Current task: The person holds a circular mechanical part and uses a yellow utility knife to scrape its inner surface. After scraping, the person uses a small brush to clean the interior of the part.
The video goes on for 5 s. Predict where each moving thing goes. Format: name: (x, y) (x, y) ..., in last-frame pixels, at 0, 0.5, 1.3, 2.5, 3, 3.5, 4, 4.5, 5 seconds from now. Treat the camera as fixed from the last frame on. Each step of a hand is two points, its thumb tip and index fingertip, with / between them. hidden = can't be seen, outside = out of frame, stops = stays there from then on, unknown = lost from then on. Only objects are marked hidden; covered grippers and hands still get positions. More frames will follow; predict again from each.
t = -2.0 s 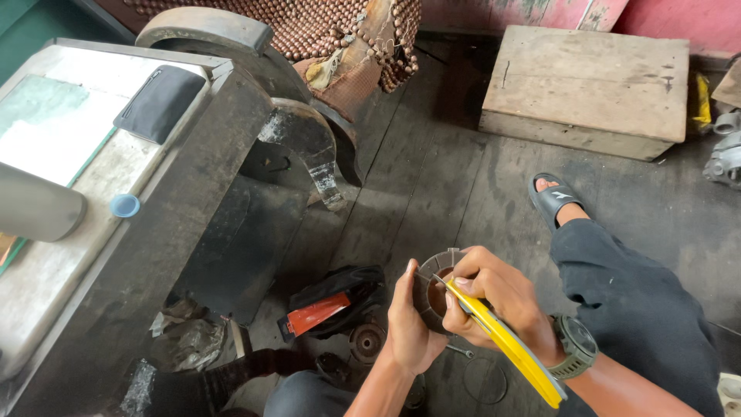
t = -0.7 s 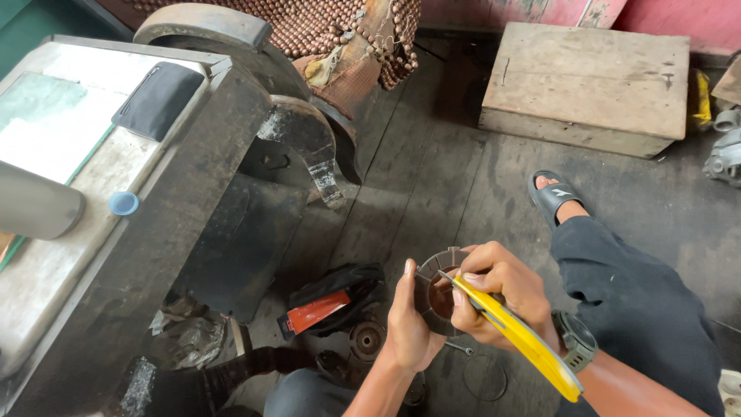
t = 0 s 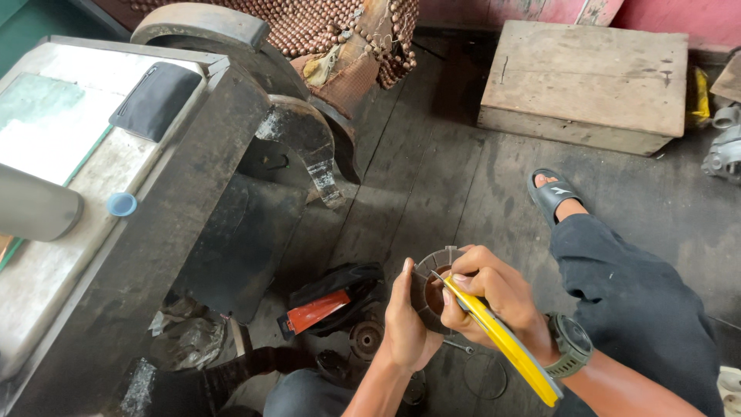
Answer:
yellow utility knife: (501, 337) (503, 337) (506, 337) (514, 326) (516, 325) (524, 321) (526, 325) (518, 320) (516, 320)
left hand: (411, 258)/(472, 254) (414, 259)/(466, 270) (419, 262)/(458, 289) (423, 263)/(484, 292) (424, 262)/(482, 288) (423, 263)/(484, 280) (422, 262)/(485, 289) stops

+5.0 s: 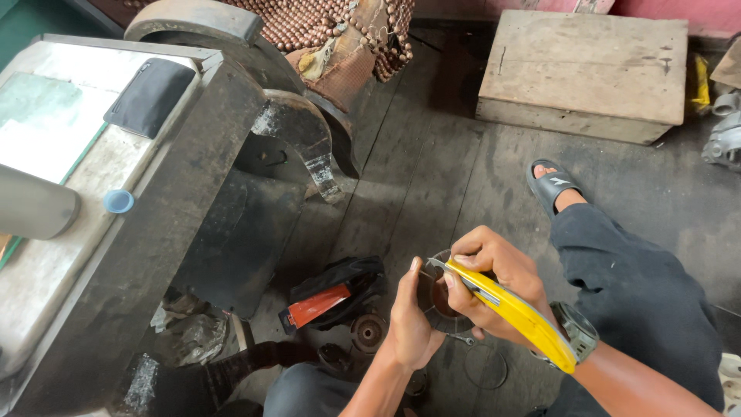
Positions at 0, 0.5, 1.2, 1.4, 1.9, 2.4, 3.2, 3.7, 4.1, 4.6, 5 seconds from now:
yellow utility knife: (511, 308) (520, 313) (514, 307) (516, 307) (519, 310) (518, 313) (512, 318) (511, 319) (511, 326) (511, 331) (509, 338)
left hand: (421, 258)/(482, 277) (419, 255)/(477, 282) (417, 256)/(482, 275) (418, 257)/(483, 280) (420, 257)/(483, 278) (417, 257)/(483, 281) (418, 258)/(480, 288) (416, 257)/(474, 280) (412, 257)/(468, 264) (411, 257)/(463, 273) (410, 257)/(465, 271)
right hand: (450, 272)/(465, 276) (455, 274)/(472, 282) (450, 271)/(469, 276) (451, 271)/(469, 276) (455, 271)/(471, 282) (452, 272)/(469, 282) (450, 280)/(455, 293) (450, 273)/(461, 280) (449, 274)/(465, 283) (448, 283)/(461, 287) (450, 288)/(466, 289)

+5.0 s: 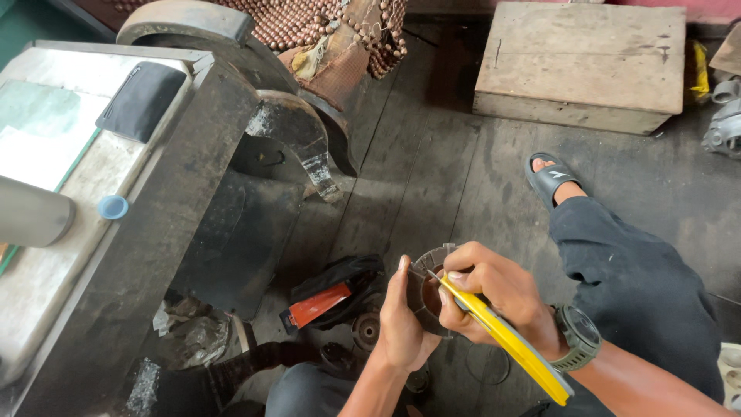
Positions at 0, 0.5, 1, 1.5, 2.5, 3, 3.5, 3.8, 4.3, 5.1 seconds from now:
yellow utility knife: (505, 336) (511, 336) (511, 333) (513, 326) (512, 338) (545, 323) (526, 321) (556, 329) (581, 324) (536, 326)
left hand: (406, 256)/(461, 269) (405, 259)/(457, 271) (407, 259)/(451, 279) (411, 259)/(466, 279) (410, 261)/(465, 278) (409, 261)/(488, 258) (412, 259)/(483, 265) (394, 259)/(467, 246) (399, 250)/(467, 237) (405, 260)/(471, 243)
right hand: (444, 287)/(460, 287) (444, 287)/(464, 292) (446, 285)/(468, 288) (449, 280)/(471, 284) (449, 290)/(467, 291) (486, 294)/(504, 285) (457, 282)/(476, 285) (478, 280)/(500, 279) (499, 271)/(530, 264) (460, 282)/(477, 281)

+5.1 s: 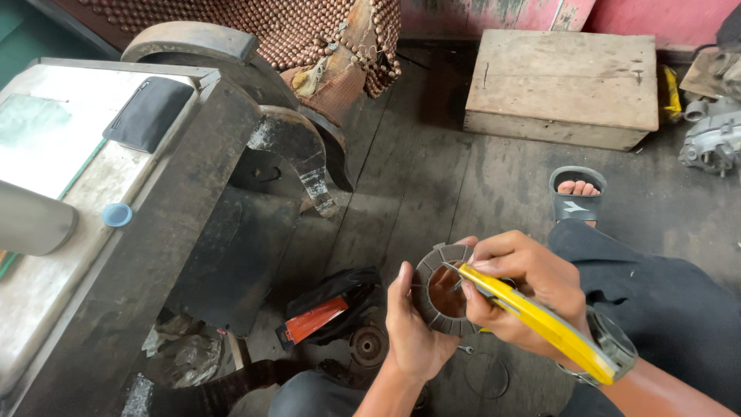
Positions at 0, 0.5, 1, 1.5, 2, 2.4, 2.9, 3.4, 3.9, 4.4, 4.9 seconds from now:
yellow utility knife: (538, 317) (524, 327) (514, 338) (508, 349) (508, 347) (514, 355) (517, 353) (541, 354) (520, 357) (513, 356) (521, 360)
left hand: (408, 262)/(471, 245) (410, 269)/(468, 240) (412, 271)/(470, 242) (417, 276)/(477, 251) (420, 278)/(481, 254) (416, 279)/(475, 253) (421, 278)/(482, 257) (412, 279)/(470, 253) (412, 281)/(477, 268) (416, 281)/(476, 273) (411, 284)/(474, 275)
right hand: (464, 278)/(480, 276) (454, 286)/(470, 278) (453, 296)/(471, 288) (452, 297)/(463, 293) (453, 294)/(470, 294) (458, 301)/(476, 303) (458, 300)/(477, 300) (473, 302)/(493, 306) (454, 304)/(473, 304) (453, 302)/(472, 305) (458, 305)/(478, 308)

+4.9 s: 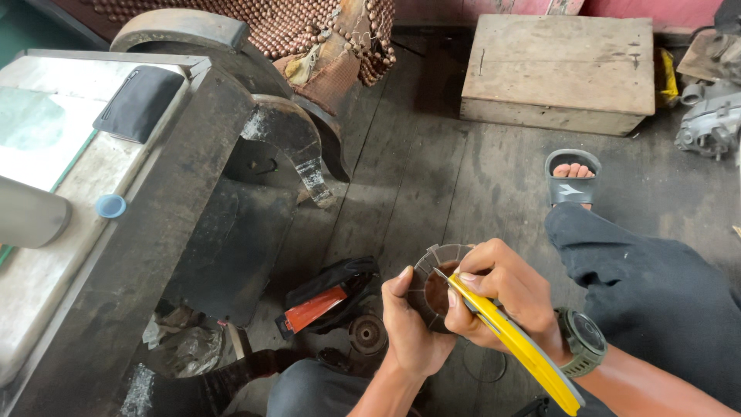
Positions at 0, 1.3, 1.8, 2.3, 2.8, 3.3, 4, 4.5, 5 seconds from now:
yellow utility knife: (515, 339) (509, 333) (518, 345) (526, 338) (533, 333) stops
left hand: (407, 270)/(470, 259) (417, 270)/(458, 286) (414, 272)/(473, 263) (413, 272)/(468, 267) (415, 272)/(464, 272) (417, 272)/(464, 275) (415, 273)/(470, 271) stops

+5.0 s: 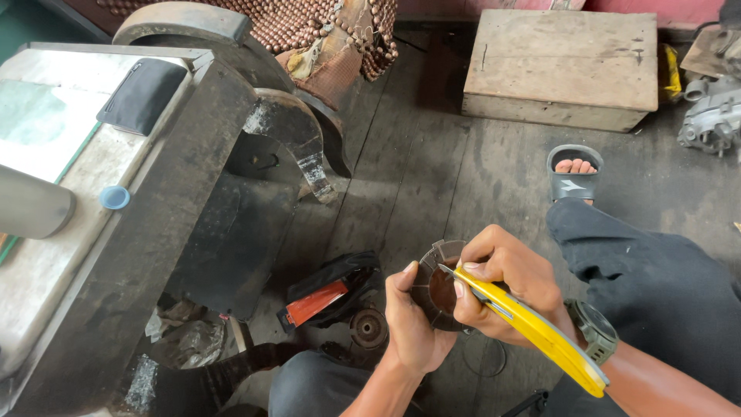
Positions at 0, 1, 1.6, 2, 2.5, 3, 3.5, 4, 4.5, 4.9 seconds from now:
left hand: (413, 263)/(467, 260) (416, 266)/(456, 282) (416, 267)/(462, 268) (412, 266)/(463, 260) (414, 267)/(466, 263) (414, 267)/(466, 269) (414, 266)/(460, 271) (414, 268)/(459, 275) (416, 266)/(472, 264) (417, 267)/(466, 270)
right hand: (456, 275)/(480, 283) (456, 274)/(472, 280) (455, 269)/(476, 278) (455, 278)/(478, 287) (459, 274)/(477, 286) (457, 275)/(475, 283) (454, 271)/(473, 281) (458, 275)/(476, 284) (458, 276)/(480, 284) (464, 266)/(476, 263)

